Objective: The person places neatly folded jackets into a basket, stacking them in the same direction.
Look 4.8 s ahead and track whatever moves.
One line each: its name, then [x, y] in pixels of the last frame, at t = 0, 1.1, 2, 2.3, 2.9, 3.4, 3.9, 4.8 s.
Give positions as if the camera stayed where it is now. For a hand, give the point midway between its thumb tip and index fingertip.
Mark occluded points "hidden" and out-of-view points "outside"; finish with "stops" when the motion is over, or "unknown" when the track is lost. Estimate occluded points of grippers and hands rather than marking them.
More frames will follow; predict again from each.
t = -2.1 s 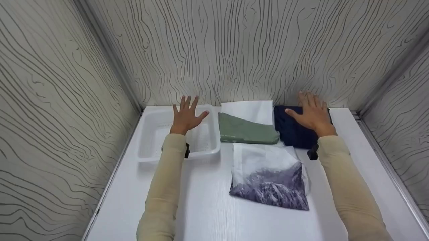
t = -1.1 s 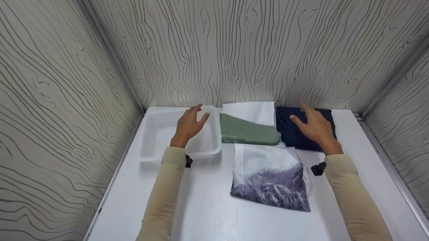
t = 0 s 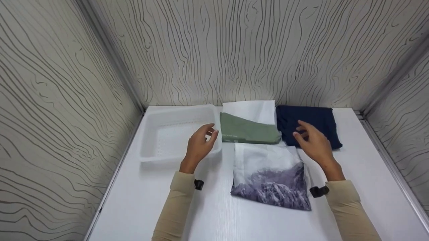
left hand: [222, 133] [240, 161] [244, 164] [244, 162] [242, 160] [239, 157] [250, 165] [250, 165]
right hand: [301, 133] [304, 153] [302, 167] [300, 167] [297, 165] [298, 164] [287, 169] [288, 167]

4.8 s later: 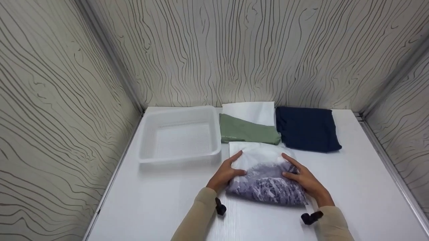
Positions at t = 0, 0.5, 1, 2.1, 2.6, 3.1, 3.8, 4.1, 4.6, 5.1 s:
folded white jacket with purple mountain print: [264, 171] [267, 159] [263, 147] [243, 130] [233, 127] [224, 127] [212, 126] [207, 126] [199, 126] [192, 128]
left hand: [250, 167] [252, 155] [247, 144] [228, 130] [218, 127] [209, 127] [197, 127] unknown
right hand: [287, 169] [292, 157] [288, 145] [268, 129] [257, 125] [248, 124] [234, 122] [229, 122] [222, 122] [216, 123]

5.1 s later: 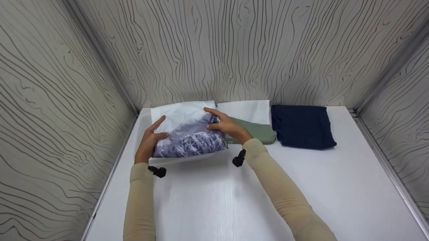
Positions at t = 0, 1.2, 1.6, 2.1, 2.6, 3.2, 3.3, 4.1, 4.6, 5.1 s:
folded white jacket with purple mountain print: [187, 129] [179, 129] [179, 133] [178, 137] stops
left hand: [173, 130] [164, 130] [165, 135] [164, 139] [161, 142] [172, 134] [176, 133] [211, 128] [227, 126] [236, 126]
right hand: [211, 123] [204, 125] [204, 130] [204, 133] [208, 134] [217, 130] [221, 130] [251, 125] [263, 124] [272, 128]

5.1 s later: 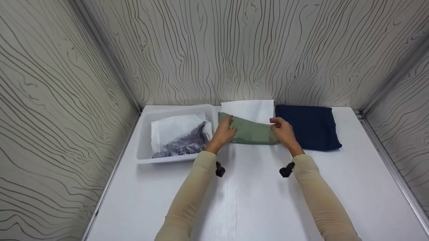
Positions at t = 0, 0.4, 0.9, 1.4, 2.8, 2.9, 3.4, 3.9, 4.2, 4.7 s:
folded green and white jacket: [248, 123] [247, 123] [248, 123] [248, 124] [250, 135] [251, 136] [251, 141] [252, 148] stops
left hand: [240, 126] [239, 129] [239, 134] [239, 138] [232, 148] [233, 149] [234, 156] [233, 165] [232, 167] [230, 160]
right hand: [276, 129] [278, 132] [277, 135] [278, 138] [280, 145] [280, 146] [280, 151] [282, 157] [282, 159] [283, 153]

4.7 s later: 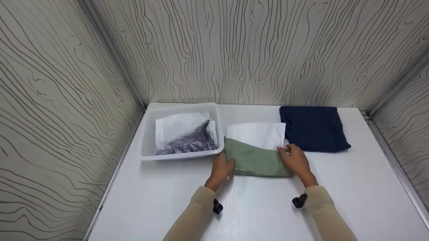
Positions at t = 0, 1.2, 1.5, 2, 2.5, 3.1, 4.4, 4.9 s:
folded green and white jacket: [256, 149] [259, 156] [259, 157] [258, 158] [260, 161] [260, 162] [263, 159] [268, 153]
left hand: [233, 159] [238, 158] [236, 157] [243, 158] [244, 159] [243, 158] [249, 156] [253, 150]
right hand: [287, 153] [284, 156] [290, 152] [281, 156] [277, 159] [278, 158] [282, 156] [287, 149]

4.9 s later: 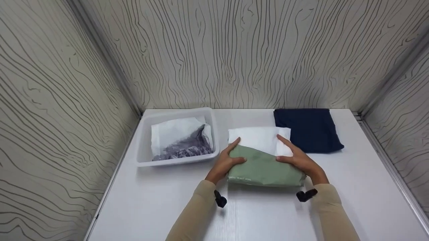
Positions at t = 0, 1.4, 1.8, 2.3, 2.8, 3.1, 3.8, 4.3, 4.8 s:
folded green and white jacket: [263, 155] [252, 137] [244, 134] [235, 131] [227, 129] [222, 129] [213, 129] [208, 129] [201, 129]
left hand: [248, 153] [237, 137] [230, 135] [220, 133] [212, 132] [207, 131] [198, 131] [193, 130] [186, 131]
right hand: [282, 151] [270, 133] [264, 130] unknown

